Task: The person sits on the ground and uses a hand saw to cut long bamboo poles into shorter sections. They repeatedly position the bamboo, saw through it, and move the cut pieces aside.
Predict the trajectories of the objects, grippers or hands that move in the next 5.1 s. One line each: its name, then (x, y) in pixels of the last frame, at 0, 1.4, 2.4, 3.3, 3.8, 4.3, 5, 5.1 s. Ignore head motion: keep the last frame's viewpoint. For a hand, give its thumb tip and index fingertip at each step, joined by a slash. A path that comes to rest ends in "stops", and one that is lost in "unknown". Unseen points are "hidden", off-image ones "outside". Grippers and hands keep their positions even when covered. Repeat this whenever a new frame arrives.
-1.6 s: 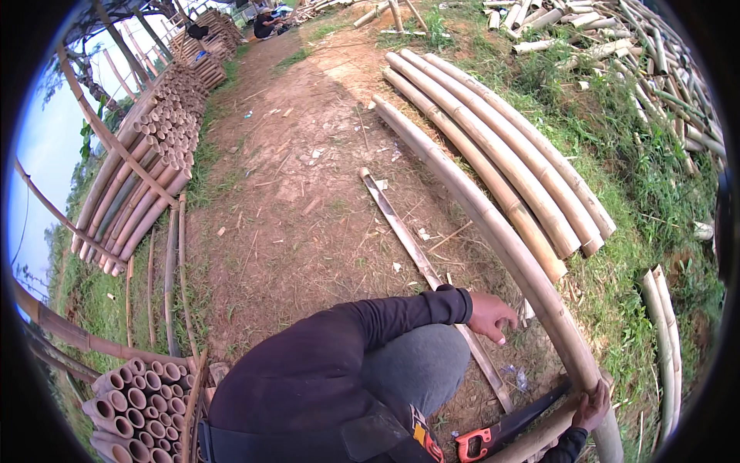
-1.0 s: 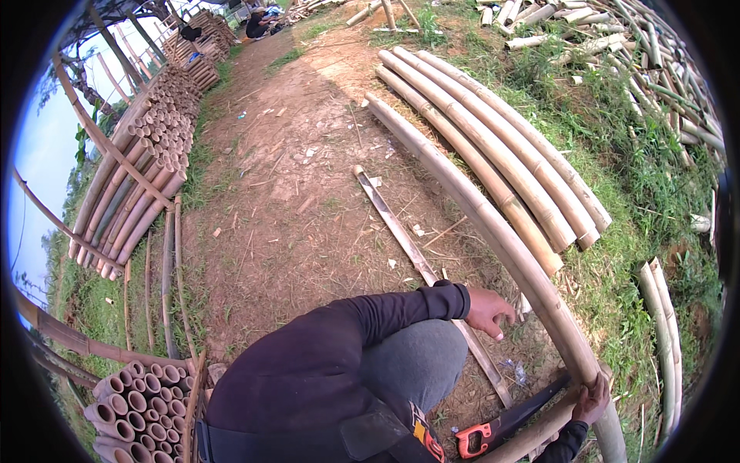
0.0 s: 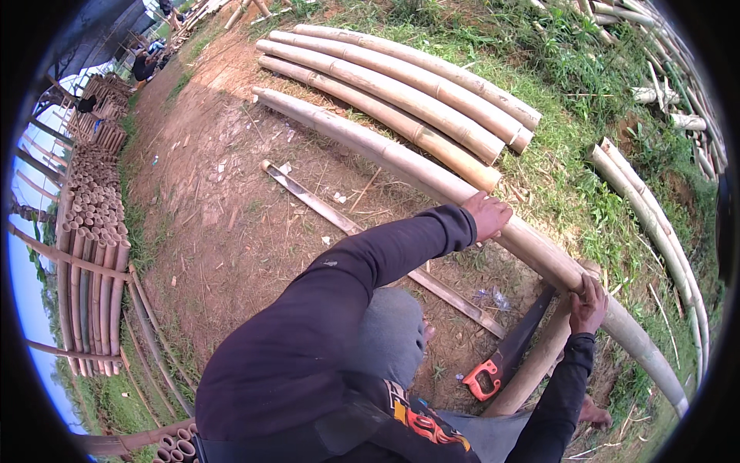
hand saw with orange handle: (509, 351) (500, 364) (562, 367) (568, 355) stops
thin bamboo measuring pole: (445, 185) (462, 194) (461, 195) (454, 185) stops
left hand: (494, 235)/(503, 215) (484, 215)/(491, 195) (484, 214)/(489, 196) (500, 218)/(495, 213) stops
right hand: (574, 299)/(585, 274) (461, 405)/(467, 398) (524, 407)/(543, 404) (552, 392)/(561, 384) stops

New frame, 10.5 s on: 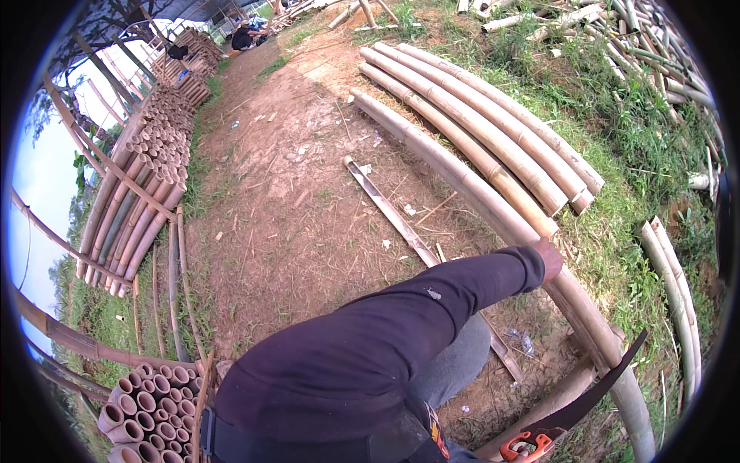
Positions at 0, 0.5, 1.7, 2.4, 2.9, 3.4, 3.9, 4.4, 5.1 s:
hand saw with orange handle: (578, 409) (577, 415) (588, 410) (606, 377) (583, 298) (561, 193) (599, 297) (588, 412) (588, 401)
thin bamboo measuring pole: (512, 225) (512, 224) (513, 224) (513, 225) (513, 223) (518, 226) (524, 230) (532, 242) (520, 229)
left hand: (547, 270)/(546, 264) (546, 271)/(546, 265) (546, 272)/(546, 265) (547, 272)/(546, 265) (546, 270)/(548, 263) (543, 275)/(548, 266) (541, 266)/(545, 256) (534, 265)/(542, 250) (538, 272)/(543, 256)
right hand: (533, 451)/(550, 439) (541, 461)/(556, 446) outside/(558, 450) (573, 422)/(599, 413) (577, 383)/(600, 358) (555, 264)/(572, 206) (599, 368)/(615, 352) (551, 454)/(564, 448) (553, 443)/(565, 435)

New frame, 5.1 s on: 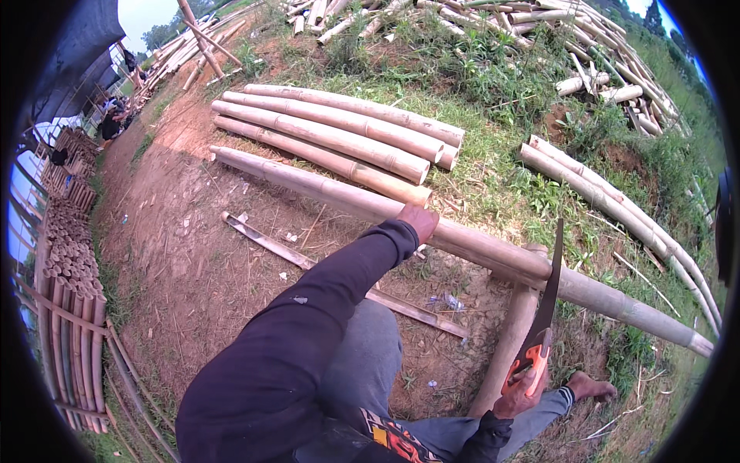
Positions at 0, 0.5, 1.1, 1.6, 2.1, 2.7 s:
hand saw with orange handle: (542, 318) (542, 330) (538, 327) (533, 338) (548, 299) (547, 301)
thin bamboo measuring pole: (387, 208) (404, 215) (409, 216) (408, 219) (380, 258) (359, 287)
left hand: (429, 236)/(426, 222) (421, 231)/(424, 213) (417, 228)/(423, 210) (419, 228)/(423, 211) (380, 276)/(394, 257) (428, 245)/(453, 213)
right hand: (533, 369)/(542, 357) (525, 381)/(539, 370) (528, 368)/(541, 357) (518, 385)/(534, 373) (537, 337)/(550, 329) (535, 342)/(547, 334)

